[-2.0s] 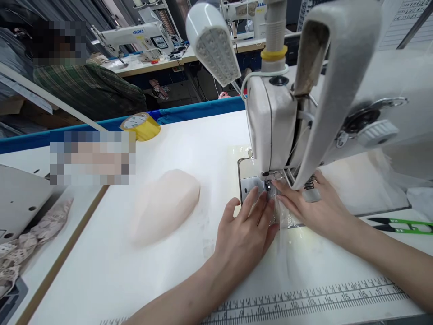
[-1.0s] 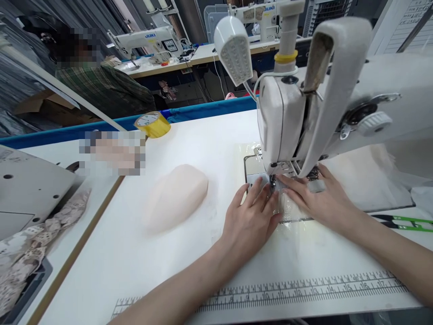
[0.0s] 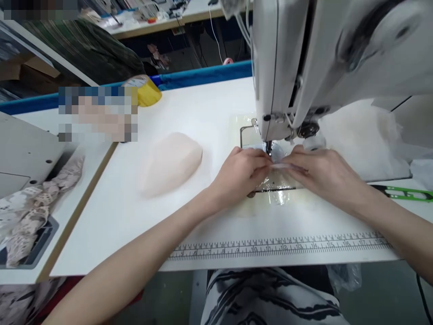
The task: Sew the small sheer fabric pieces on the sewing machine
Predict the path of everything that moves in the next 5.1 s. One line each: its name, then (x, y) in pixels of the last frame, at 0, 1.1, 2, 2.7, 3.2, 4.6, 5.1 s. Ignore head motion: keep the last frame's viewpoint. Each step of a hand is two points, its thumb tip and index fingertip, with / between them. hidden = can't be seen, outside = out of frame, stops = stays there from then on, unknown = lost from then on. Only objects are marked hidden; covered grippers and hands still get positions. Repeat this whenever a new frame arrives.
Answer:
small sheer fabric piece: (277, 170) (269, 163) (269, 164) (267, 162) (267, 160) (269, 159) (271, 159)
left hand: (269, 166)/(276, 171) (266, 179)/(272, 168) (265, 177)/(269, 166) (266, 174)/(270, 160) (267, 175)/(268, 160) (269, 177)/(271, 163) (274, 185)/(273, 161)
right hand: (284, 169)/(280, 164) (287, 167)/(277, 175) (280, 168)/(272, 165) (277, 166)/(272, 155) (277, 162)/(276, 155) (293, 175)/(274, 181) (291, 168)/(277, 165)

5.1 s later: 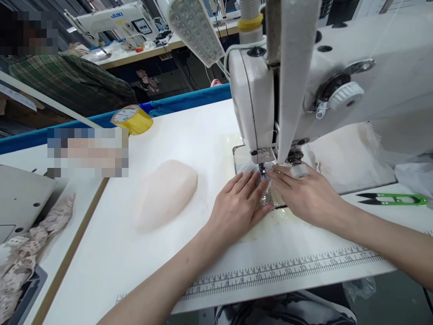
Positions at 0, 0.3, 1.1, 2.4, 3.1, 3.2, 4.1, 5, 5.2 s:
left hand: (272, 206)/(268, 181) (272, 204)/(267, 181) (264, 200)/(265, 178) (262, 203)/(269, 190) (261, 202)/(268, 189) (261, 201)/(268, 188) (265, 205)/(268, 191) (259, 183)/(262, 182) (254, 184)/(263, 177)
right hand: (286, 186)/(273, 184) (287, 186)/(274, 184) (280, 181)/(275, 187) (286, 196)/(271, 192) (287, 195)/(271, 190) (287, 194)/(271, 189) (293, 183)/(271, 185) (278, 175)/(272, 178) (273, 172)/(271, 173)

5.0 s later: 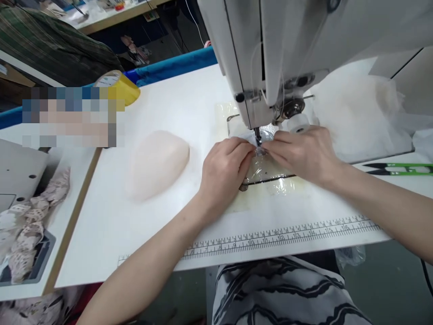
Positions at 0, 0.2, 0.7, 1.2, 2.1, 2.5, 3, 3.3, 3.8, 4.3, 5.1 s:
small sheer fabric piece: (258, 149) (260, 148) (260, 151) (258, 151) (256, 162) (258, 161) (252, 180) (252, 213) (261, 218) (258, 224) (257, 224)
left hand: (252, 151)/(256, 152) (247, 153)/(257, 146) (249, 153)/(255, 152) (250, 159)/(256, 158) (253, 163)/(258, 174) (261, 165)/(258, 178) (258, 170)/(258, 172) (247, 179)/(250, 193) (247, 190)/(251, 206) (250, 197)/(254, 213) (252, 197)/(251, 216)
right hand: (275, 144)/(269, 149) (269, 140)/(268, 143) (271, 144)/(266, 145) (270, 150)/(266, 153) (262, 152)/(270, 158) (264, 152)/(269, 156) (271, 187)/(264, 192) (285, 241)/(265, 247) (315, 225)/(306, 231) (296, 229)/(270, 247) (292, 231)/(271, 250)

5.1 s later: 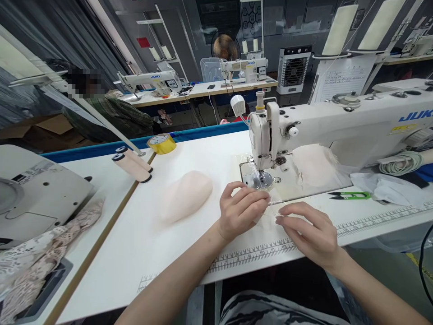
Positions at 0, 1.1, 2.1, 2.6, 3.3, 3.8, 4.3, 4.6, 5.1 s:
small sheer fabric piece: (271, 213) (271, 197) (271, 196) (269, 197) (273, 197) (272, 200) stops
left hand: (267, 198)/(268, 205) (272, 198)/(277, 208) (281, 203)/(279, 210) (281, 206)/(281, 212) (279, 203)/(281, 208) (281, 206)/(280, 209) (280, 204)/(279, 210) stops
right hand: (289, 220)/(280, 225) (284, 195)/(284, 195) (280, 188)/(282, 189) (279, 190)/(279, 189) (286, 192)/(282, 188) (285, 200)/(283, 190) (292, 204)/(286, 200) (285, 206)/(276, 200) (285, 205)/(283, 206)

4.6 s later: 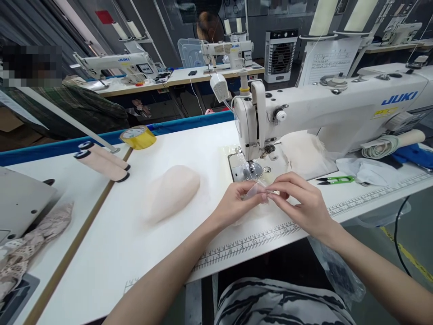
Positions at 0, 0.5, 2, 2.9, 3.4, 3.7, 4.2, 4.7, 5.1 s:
left hand: (269, 195)/(270, 201) (268, 192)/(268, 202) (263, 193)/(264, 202) (254, 186)/(255, 195) (264, 191)/(264, 195) (263, 190)/(264, 194) (266, 194)/(265, 197) (263, 196)/(262, 198) (257, 189)/(255, 194)
right hand: (274, 195)/(265, 190) (274, 194)/(273, 196) (273, 191)/(268, 191) (275, 188)/(272, 192) (269, 185)/(268, 189) (265, 190)/(261, 181) (266, 191)/(266, 195) (285, 183)/(282, 193) (282, 180)/(278, 179)

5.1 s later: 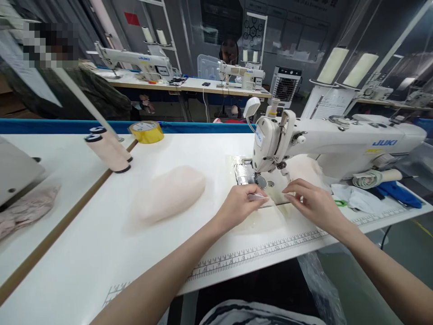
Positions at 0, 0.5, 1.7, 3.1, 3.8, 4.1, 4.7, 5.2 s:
small sheer fabric piece: (261, 198) (259, 196) (260, 199) (268, 199) (269, 197) (266, 199) (275, 202) (273, 205)
green thread snips: (340, 202) (329, 203) (296, 202) (303, 184) (302, 192) (297, 192) (343, 198) (350, 199)
left hand: (268, 199)/(264, 204) (270, 198)/(266, 202) (271, 199)/(269, 201) (275, 201)/(264, 199) (267, 194)/(260, 197) (274, 204)/(265, 197) (266, 202)/(268, 214) (269, 206)/(271, 218)
right hand: (290, 194)/(284, 194) (334, 207)/(326, 205) (279, 206)/(266, 191) (276, 192)/(276, 193) (278, 199)/(283, 205) (274, 195)/(277, 201) (286, 200)/(283, 199) (281, 204)/(281, 209)

